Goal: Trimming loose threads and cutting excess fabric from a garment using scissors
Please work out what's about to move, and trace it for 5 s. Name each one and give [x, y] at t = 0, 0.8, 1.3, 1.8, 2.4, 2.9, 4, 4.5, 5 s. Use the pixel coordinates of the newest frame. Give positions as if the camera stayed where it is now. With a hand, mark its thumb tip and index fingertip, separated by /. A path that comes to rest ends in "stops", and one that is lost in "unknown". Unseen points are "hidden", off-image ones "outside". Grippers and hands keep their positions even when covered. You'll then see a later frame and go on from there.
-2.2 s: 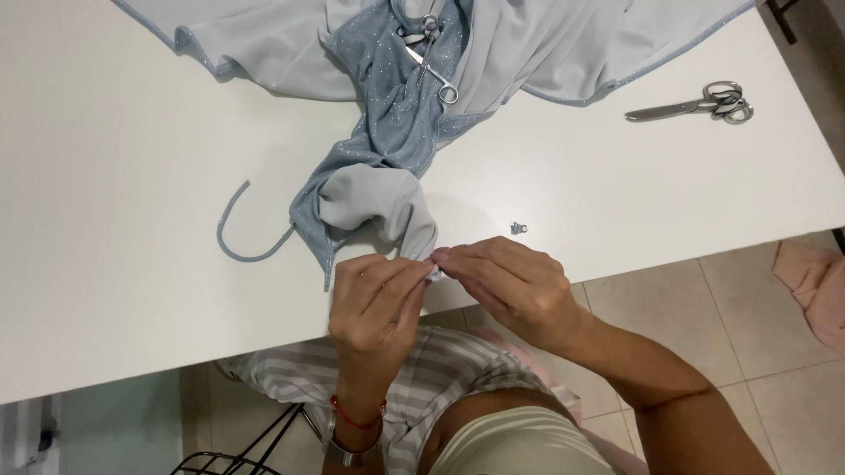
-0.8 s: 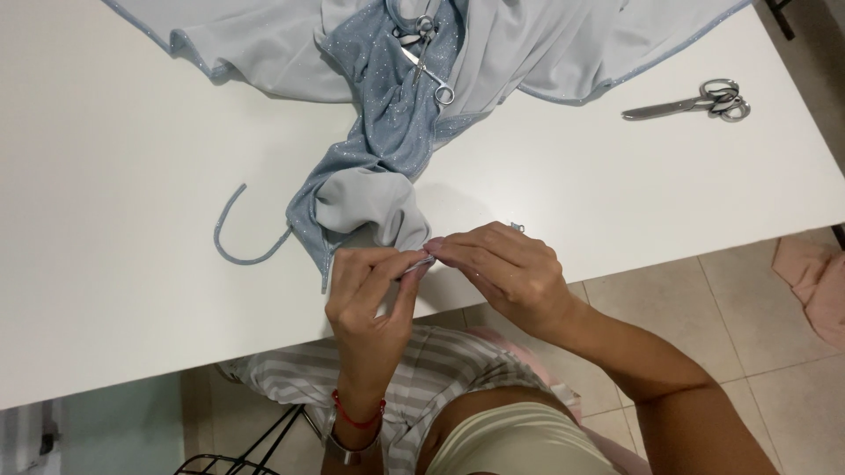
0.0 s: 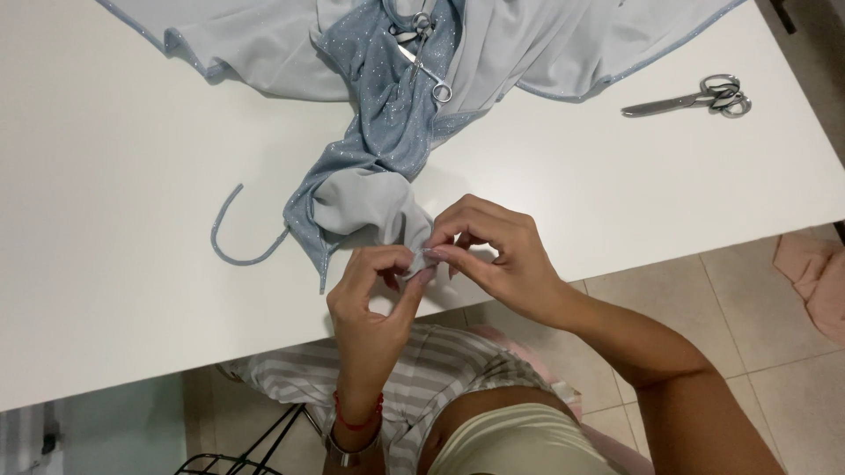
small silver scissors bunched with nippers: [421, 61] [421, 61] hidden hidden [433, 277] [444, 294] [434, 278] stops
left hand: [433, 268]/[416, 267] [401, 266]/[395, 261] [389, 268]/[389, 262] [398, 268]/[397, 252] [387, 261]/[390, 254] [393, 260]/[390, 260] stops
right hand: [432, 249]/[427, 248] [431, 75]/[410, 23] [433, 45]/[424, 34] unknown

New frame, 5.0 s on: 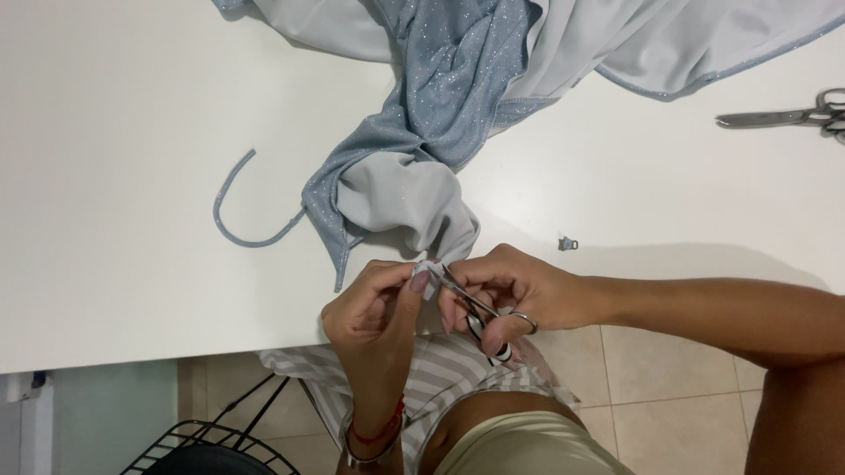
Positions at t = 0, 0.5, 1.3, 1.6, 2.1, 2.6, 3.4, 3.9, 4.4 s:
right hand: [481, 350]/[454, 326] [481, 342]/[450, 323] [482, 350]/[450, 330] [483, 348]/[450, 329] [473, 344]/[451, 327] [458, 353]/[452, 341] [459, 356]/[463, 341] [459, 349]/[457, 334] [462, 365]/[458, 340]

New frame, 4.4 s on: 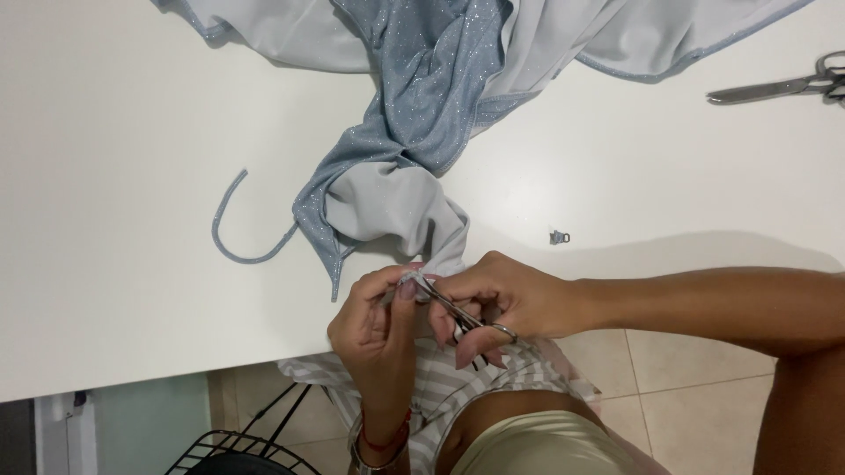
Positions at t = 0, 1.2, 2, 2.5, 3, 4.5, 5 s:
small silver scissors bunched with nippers: [457, 313] [458, 311] [494, 248] [491, 255] [490, 252] [493, 297] [494, 296]
left hand: [408, 282]/[410, 269] [407, 282]/[408, 273] [427, 281]/[422, 273] [447, 276]/[426, 277] [446, 279]/[425, 269] [424, 273]/[425, 261] [426, 272]/[427, 259]
right hand: [456, 369]/[452, 344] [456, 363]/[451, 344] [453, 282]/[442, 263] [453, 270]/[461, 265] [454, 279]/[457, 271] [500, 365]/[442, 310] [499, 364]/[442, 311]

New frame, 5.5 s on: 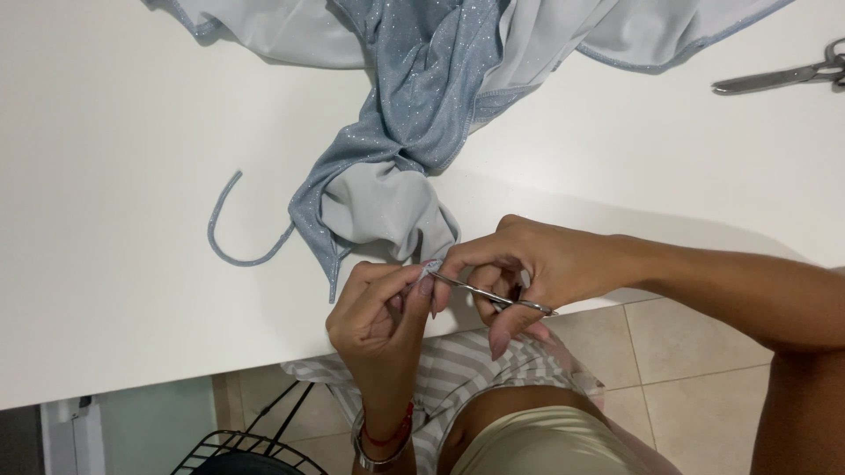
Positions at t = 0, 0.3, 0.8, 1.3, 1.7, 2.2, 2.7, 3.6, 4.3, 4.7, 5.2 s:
small silver scissors bunched with nippers: [492, 296] [490, 295] [480, 299] [475, 294] [489, 232] [482, 245] [482, 239] [478, 252] [504, 319] [506, 312] [505, 311]
left hand: [423, 274]/[423, 261] [421, 275]/[422, 262] [418, 277]/[420, 270] [423, 277]/[427, 272] [423, 276]/[418, 266] [440, 278]/[429, 270] [442, 274]/[435, 270] [461, 283]/[457, 286] [432, 282]/[427, 284] stops
right hand: [497, 361]/[442, 312] [493, 361]/[442, 312] [480, 357]/[436, 313] [462, 344]/[457, 313] [460, 270]/[469, 256] [449, 272]/[443, 263] [445, 272]/[449, 271] [451, 280]/[451, 283] [505, 386]/[460, 340] [507, 379]/[454, 340] [505, 372]/[451, 338]

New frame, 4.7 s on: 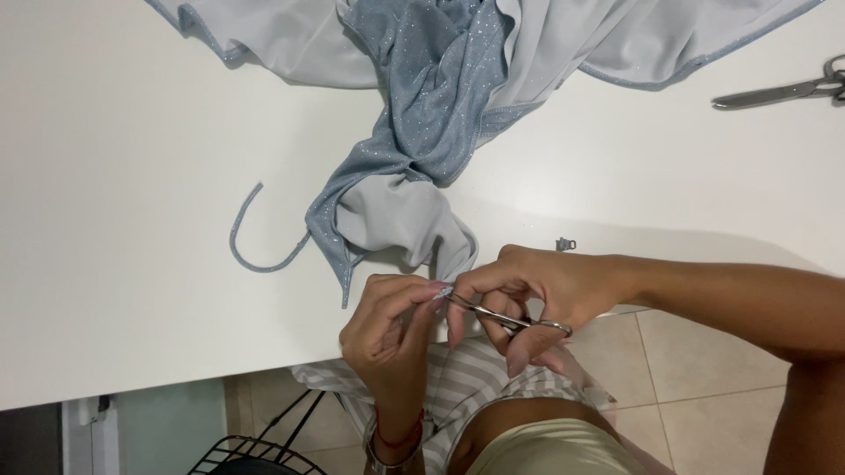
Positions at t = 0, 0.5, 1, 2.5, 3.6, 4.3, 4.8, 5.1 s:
right hand: [507, 382]/[457, 345] [506, 376]/[454, 343] [506, 371]/[455, 340] [504, 369]/[448, 339] [502, 364]/[443, 333] [499, 365]/[445, 333] [491, 369]/[443, 329] [493, 370]/[444, 330]

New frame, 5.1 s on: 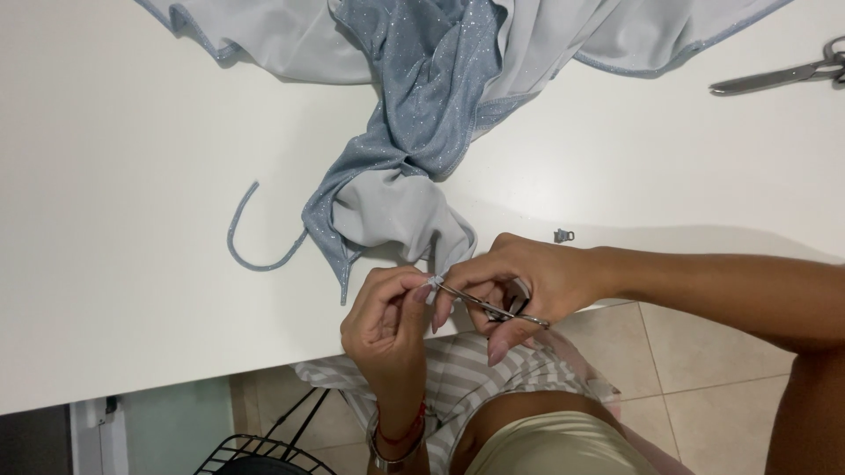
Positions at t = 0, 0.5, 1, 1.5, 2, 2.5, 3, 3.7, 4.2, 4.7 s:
blue sparkly dress with pale lining: [419, 121] [419, 121] [420, 120] [420, 123] [421, 124] [425, 94] [423, 87] [404, 69] [392, 69] [402, 83]
small silver scissors bunched with nippers: [490, 306] [490, 305] [490, 298] [506, 275] [543, 208] [673, 103] [635, 121] stops
left hand: [420, 281]/[427, 281] [421, 280]/[428, 280] [420, 280]/[426, 280] [420, 289]/[421, 282] [430, 386]/[452, 415] [331, 225]/[312, 206] [332, 247]/[340, 224] [198, 197]/[190, 192] outside [205, 251]/[227, 207]
right hand: [491, 363]/[443, 325] [489, 360]/[438, 324] [484, 351]/[445, 315] [463, 307]/[447, 268] [483, 184]/[482, 167] [678, 145]/[671, 111] [674, 161]/[579, 74] [342, 198]/[362, 195] [493, 170]/[499, 162] [435, 218]/[403, 236]

